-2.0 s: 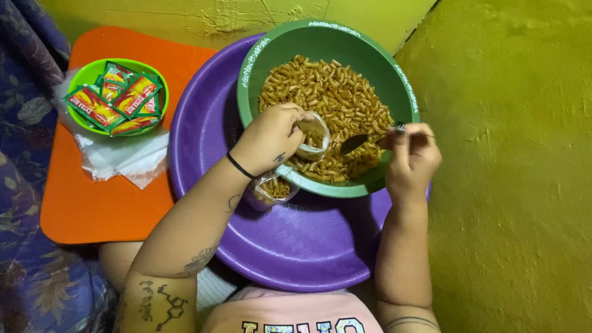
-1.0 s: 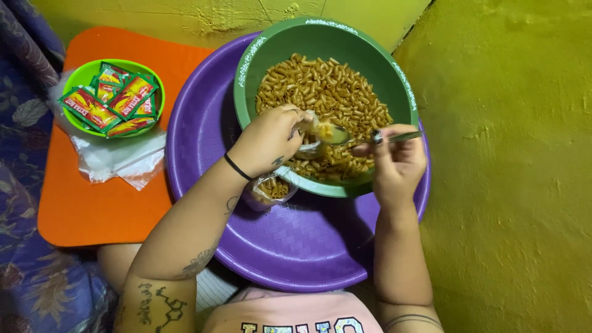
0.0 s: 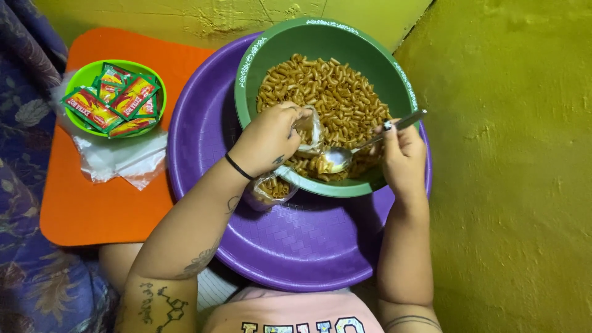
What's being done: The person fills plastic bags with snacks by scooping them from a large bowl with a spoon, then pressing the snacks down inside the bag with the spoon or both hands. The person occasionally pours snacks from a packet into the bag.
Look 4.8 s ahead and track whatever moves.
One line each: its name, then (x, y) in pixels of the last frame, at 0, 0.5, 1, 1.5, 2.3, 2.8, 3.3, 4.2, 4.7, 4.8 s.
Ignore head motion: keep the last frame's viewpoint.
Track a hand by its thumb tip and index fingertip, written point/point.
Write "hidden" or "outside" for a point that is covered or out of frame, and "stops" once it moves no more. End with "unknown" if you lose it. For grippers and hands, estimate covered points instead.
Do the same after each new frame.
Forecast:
metal spoon: (374, 141) (336, 145) (348, 154) (347, 157) (341, 151) (347, 148) (348, 149) (353, 151) (349, 145) (344, 146)
left hand: (292, 131)/(302, 122) (293, 136)/(311, 120) (301, 136)/(301, 124) (298, 129)/(302, 114) (301, 130)/(312, 128) (302, 134)/(313, 128) (300, 135)/(314, 126) (302, 136)/(302, 129) (300, 132)/(302, 129) (299, 129)/(302, 117)
right hand: (392, 127)/(380, 130) (343, 147)/(339, 140) (356, 154)/(353, 157) (357, 158)/(349, 166) (347, 155)/(343, 162) (355, 147)/(346, 152) (357, 148)/(349, 152) (361, 150)/(354, 154) (357, 150)/(350, 154) (354, 150)/(347, 156)

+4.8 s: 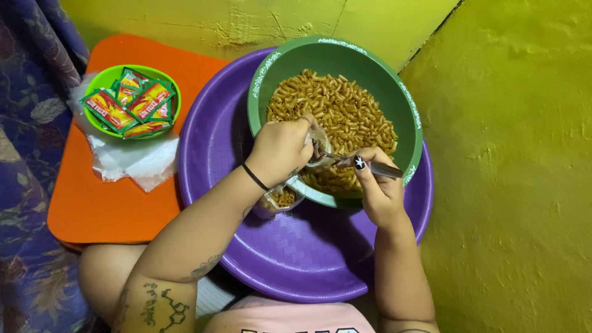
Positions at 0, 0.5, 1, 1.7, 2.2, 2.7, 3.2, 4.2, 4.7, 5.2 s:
metal spoon: (350, 161) (353, 162) (365, 152) (352, 166) (364, 163) (360, 168) stops
clear plastic bag with rolled rim: (318, 149) (319, 156) (325, 154) (315, 161) (327, 154) (318, 157) (316, 155) (317, 155) stops
left hand: (306, 142)/(310, 131) (301, 144)/(306, 145) (301, 154)/(314, 153) (307, 148)/(304, 144) (310, 143)/(304, 143) (304, 147)/(307, 151) (310, 146)/(311, 144) (314, 153)/(312, 143) (311, 141)/(314, 122) (308, 147)/(311, 140)
right hand: (359, 165)/(352, 171) (359, 164)/(353, 170) (376, 148)/(366, 153) (357, 165)/(351, 170) (370, 164)/(362, 170) (366, 165)/(359, 171) (361, 161)/(353, 166) (358, 161)/(352, 170) (366, 164)/(359, 171) (364, 161)/(357, 169)

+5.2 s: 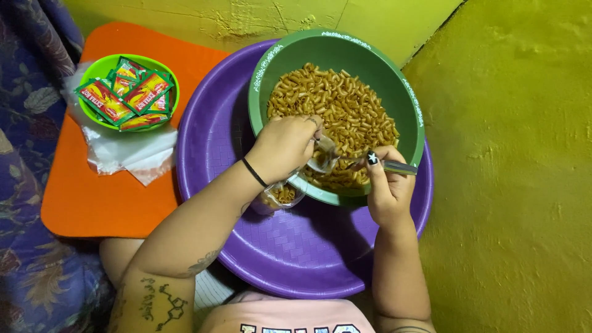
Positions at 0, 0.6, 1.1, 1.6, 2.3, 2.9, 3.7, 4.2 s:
metal spoon: (363, 162) (358, 161) (377, 158) (383, 154) (384, 148) (346, 157) (358, 158) (365, 158)
clear plastic bag with rolled rim: (322, 154) (317, 156) (321, 143) (321, 140) (323, 146) (317, 146) (315, 152) (326, 153)
right hand: (368, 158)/(360, 166) (363, 157)/(355, 164) (381, 155)/(376, 155) (395, 141)/(386, 153) (410, 141)/(401, 147) (351, 159)/(338, 156) (378, 152)/(365, 155) (383, 152)/(371, 154)

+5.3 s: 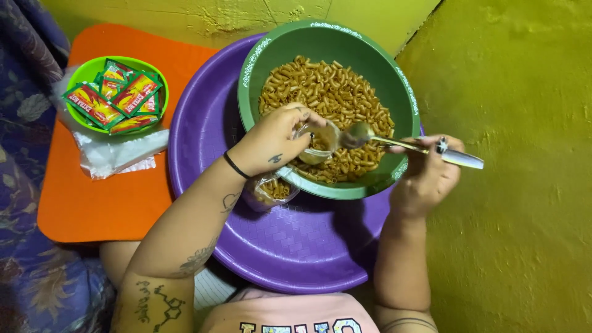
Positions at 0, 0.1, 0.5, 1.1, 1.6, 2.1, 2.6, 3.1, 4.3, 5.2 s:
metal spoon: (407, 146) (418, 148) (371, 141) (365, 139) stops
clear plastic bag full of snacks: (272, 191) (272, 191) (272, 191) (272, 180) (264, 176) (268, 182) (274, 177) (276, 180) (254, 185) (198, 125)
left hand: (303, 137)/(319, 127) (311, 140)/(317, 125) (306, 107)/(299, 91) (272, 181)/(266, 160) (250, 149)/(247, 145) (263, 164)/(258, 163) (268, 163)/(259, 146) (259, 188)/(259, 177) (257, 208)/(244, 149) (167, 121)/(166, 112)
right hand: (436, 143)/(426, 141) (441, 139)/(427, 142) (370, 147)/(375, 152) (299, 180)/(297, 178) (291, 172)/(294, 176) (291, 183)/(294, 187) (300, 170)/(300, 175) (301, 190)/(299, 184) (283, 177)/(285, 182) (209, 87)/(198, 82)

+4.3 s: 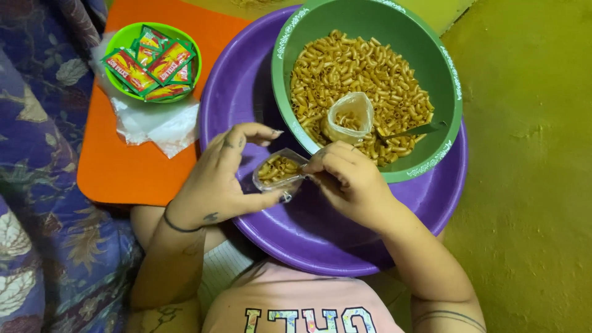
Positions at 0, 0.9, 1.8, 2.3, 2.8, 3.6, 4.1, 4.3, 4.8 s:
clear plastic bag with rolled rim: (349, 118) (349, 118) (349, 118) (349, 118) (349, 118) (349, 118) (349, 118) (349, 118) (334, 135)
clear plastic bag full of snacks: (279, 173) (226, 105) (217, 94) (215, 89) (212, 87) (214, 82) stops
red, yellow and green sauce packet: (167, 93) hidden hidden hidden hidden (134, 90) (151, 108) (237, 178) (356, 113)
left hand: (281, 197)/(272, 134) (197, 99)/(197, 89) (181, 83)/(174, 67) (185, 87)/(174, 67) (195, 91)/(190, 84) (158, 84)/(137, 67) (155, 113)/(154, 124) (234, 191)/(239, 195) (327, 136)/(324, 116)
right hand: (310, 168)/(312, 173) (241, 66)/(231, 60) (228, 50)/(218, 44) (232, 48)/(223, 43) (244, 46)/(221, 41) (199, 210)/(194, 197) (247, 195)/(242, 181) (299, 161)/(282, 149) (382, 124)/(391, 105)

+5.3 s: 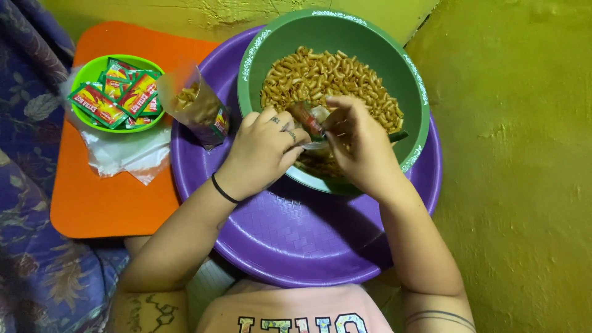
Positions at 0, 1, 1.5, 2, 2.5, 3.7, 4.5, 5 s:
metal spoon: (393, 138) (393, 138) (393, 138) (393, 138) (393, 138) (384, 139) (380, 130) (349, 151)
clear plastic bag with rolled rim: (315, 134) (305, 141) (309, 133) (311, 136) stops
left hand: (302, 148)/(304, 140) (293, 137)/(298, 138) (298, 139)/(298, 136) (298, 142)/(299, 140) (308, 141)/(296, 141) (301, 144)/(315, 132) (293, 141)/(308, 116) (293, 141)/(313, 117)
right hand: (332, 136)/(332, 98) (327, 148)/(318, 112) (325, 149)/(322, 139) (324, 154)/(320, 149) (326, 154)/(321, 149) (394, 136)/(391, 138) (398, 146)/(394, 134) (361, 157)/(358, 160)

